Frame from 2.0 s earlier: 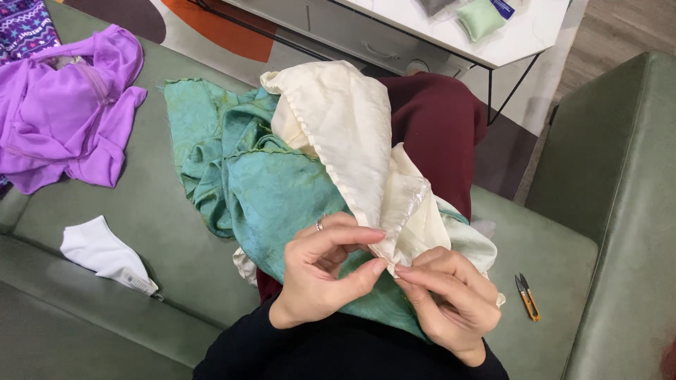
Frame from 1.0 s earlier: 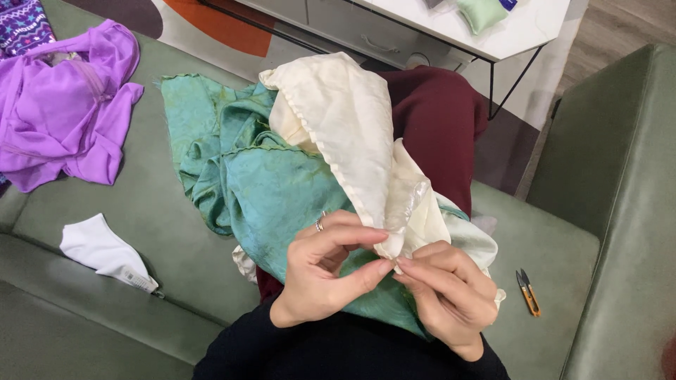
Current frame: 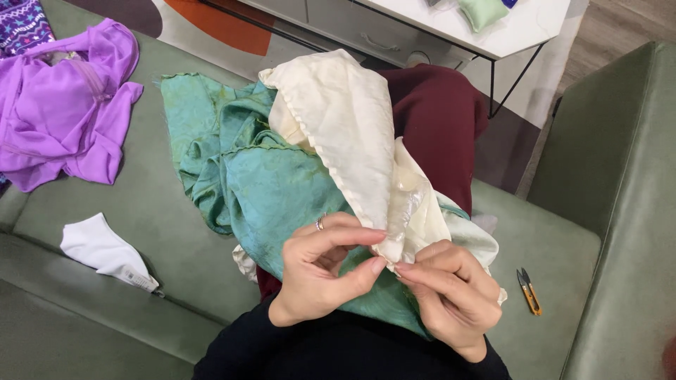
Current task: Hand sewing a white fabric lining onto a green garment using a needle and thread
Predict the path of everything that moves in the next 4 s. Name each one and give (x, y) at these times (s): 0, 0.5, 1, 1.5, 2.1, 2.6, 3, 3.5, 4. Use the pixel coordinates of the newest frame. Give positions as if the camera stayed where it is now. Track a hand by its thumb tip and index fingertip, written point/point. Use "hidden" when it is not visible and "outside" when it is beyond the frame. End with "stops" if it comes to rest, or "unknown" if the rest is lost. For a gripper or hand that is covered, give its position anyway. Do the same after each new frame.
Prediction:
left hand: (386, 262)/(381, 236) (386, 261)/(380, 238) (387, 266)/(382, 236) (385, 264)/(378, 233) (378, 254)/(371, 226) (377, 255)/(369, 226) (377, 255)/(369, 228) (379, 257)/(372, 233) (380, 262)/(376, 230)
right hand: (401, 265)/(403, 266) (390, 276)/(405, 268) (393, 280)/(402, 271) (401, 268)/(402, 268) (403, 263)/(399, 258) (402, 270)/(397, 260) (402, 275)/(396, 262) (400, 270)/(395, 261) (399, 269)/(394, 262)

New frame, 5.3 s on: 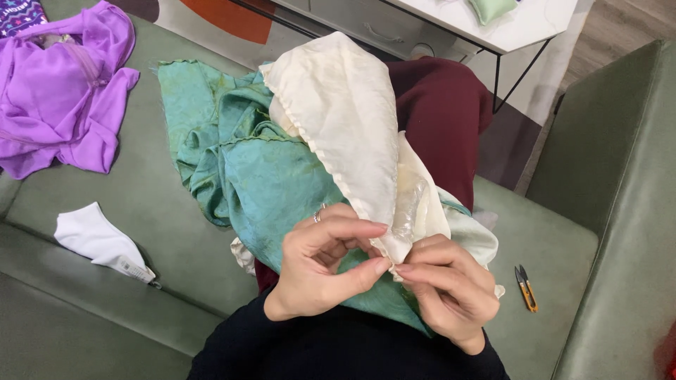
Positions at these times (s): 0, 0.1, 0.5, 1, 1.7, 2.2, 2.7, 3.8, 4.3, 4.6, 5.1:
sewing needle with white thread: (393, 265) (394, 266) (388, 257) (386, 248) (383, 252) (384, 252) (385, 257) (388, 264) stops
left hand: (388, 265)/(381, 229) (389, 268)/(384, 228) (389, 259)/(379, 217) (378, 245)/(372, 224) (378, 249)/(369, 223) (377, 245)/(365, 241) (380, 254)/(369, 229) (386, 256)/(379, 234) (387, 256)/(380, 236) stops
right hand: (400, 267)/(403, 268) (406, 267)/(402, 270) (403, 267)/(398, 260) (405, 260)/(401, 251) (402, 263)/(394, 254) (402, 266)/(398, 255) (403, 265)/(397, 257) (405, 269)/(400, 263) stops

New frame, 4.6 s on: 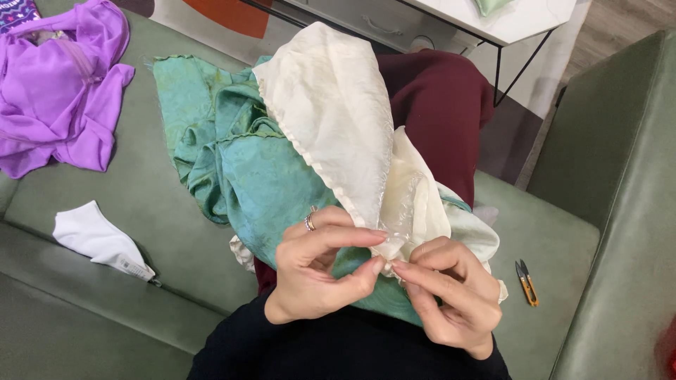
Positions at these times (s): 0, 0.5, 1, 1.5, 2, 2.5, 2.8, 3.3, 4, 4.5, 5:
green garment with white lining: (345, 153) (346, 153) (346, 154) (345, 154) (347, 155) (352, 158) (351, 162) (366, 167) (350, 192) (327, 174) (331, 171)
sewing needle with white thread: (388, 262) (389, 264) (389, 265) (392, 266) (392, 270) (397, 239) (416, 242) outside (646, 240) hidden hidden
left hand: (386, 255)/(378, 235) (389, 257)/(383, 236) (388, 260)/(383, 234) (392, 260)/(383, 236) (392, 266)/(390, 236) (395, 233)/(403, 207) (410, 250)/(422, 228) (377, 272)/(401, 281) (356, 253)/(344, 262) (346, 164)/(349, 223) (335, 149)/(348, 218)
right hand: (407, 268)/(401, 262) (407, 268)/(402, 262) (406, 265)/(400, 266) (401, 268)/(402, 266) (407, 264)/(404, 272) (403, 236)/(417, 237) (416, 241)/(421, 241) outside outside unknown

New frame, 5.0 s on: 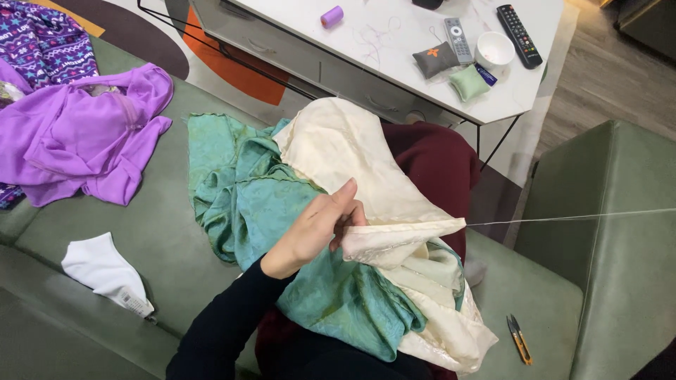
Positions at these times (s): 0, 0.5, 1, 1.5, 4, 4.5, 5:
green garment with white lining: (349, 201) (349, 202) (348, 203) (360, 208) (374, 209) (374, 213) (372, 206)
sewing needle with white thread: hidden hidden hidden hidden hidden (503, 347) (469, 331)
left hand: (353, 183)/(358, 241) (352, 182)/(357, 239) (354, 183)/(359, 239) (356, 207)/(322, 218) (435, 299)/(454, 268) (411, 247)/(415, 212) (408, 247)/(400, 210)
right hand: outside outside outside outside (486, 329)/(499, 317) (518, 363)/(516, 362) (476, 336)/(476, 338)

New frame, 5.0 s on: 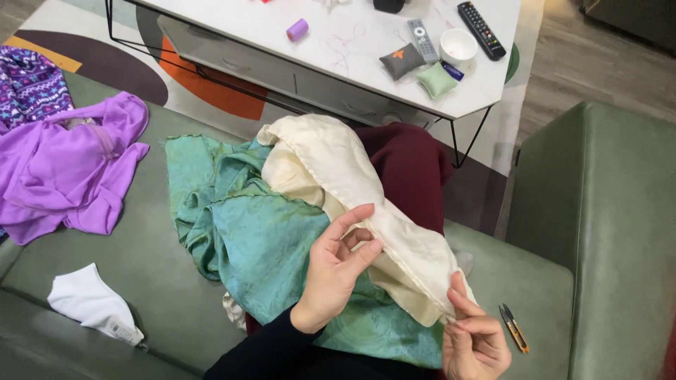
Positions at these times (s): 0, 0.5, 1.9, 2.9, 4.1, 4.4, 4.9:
green garment with white lining: (343, 209) (340, 209) (323, 219) (322, 216) (312, 208) stops
sewing needle with white thread: (449, 321) (442, 310) (422, 289) (394, 290) (368, 264) stops
left hand: (378, 245)/(369, 210) (377, 261)/(375, 242) (361, 268)/(358, 245) (357, 264)/(353, 233) (352, 267)/(346, 237) stops
right hand: (456, 326)/(456, 328) (450, 311)/(447, 304) (438, 289)/(436, 284) (395, 288)/(400, 286) (375, 275)/(374, 264) stops

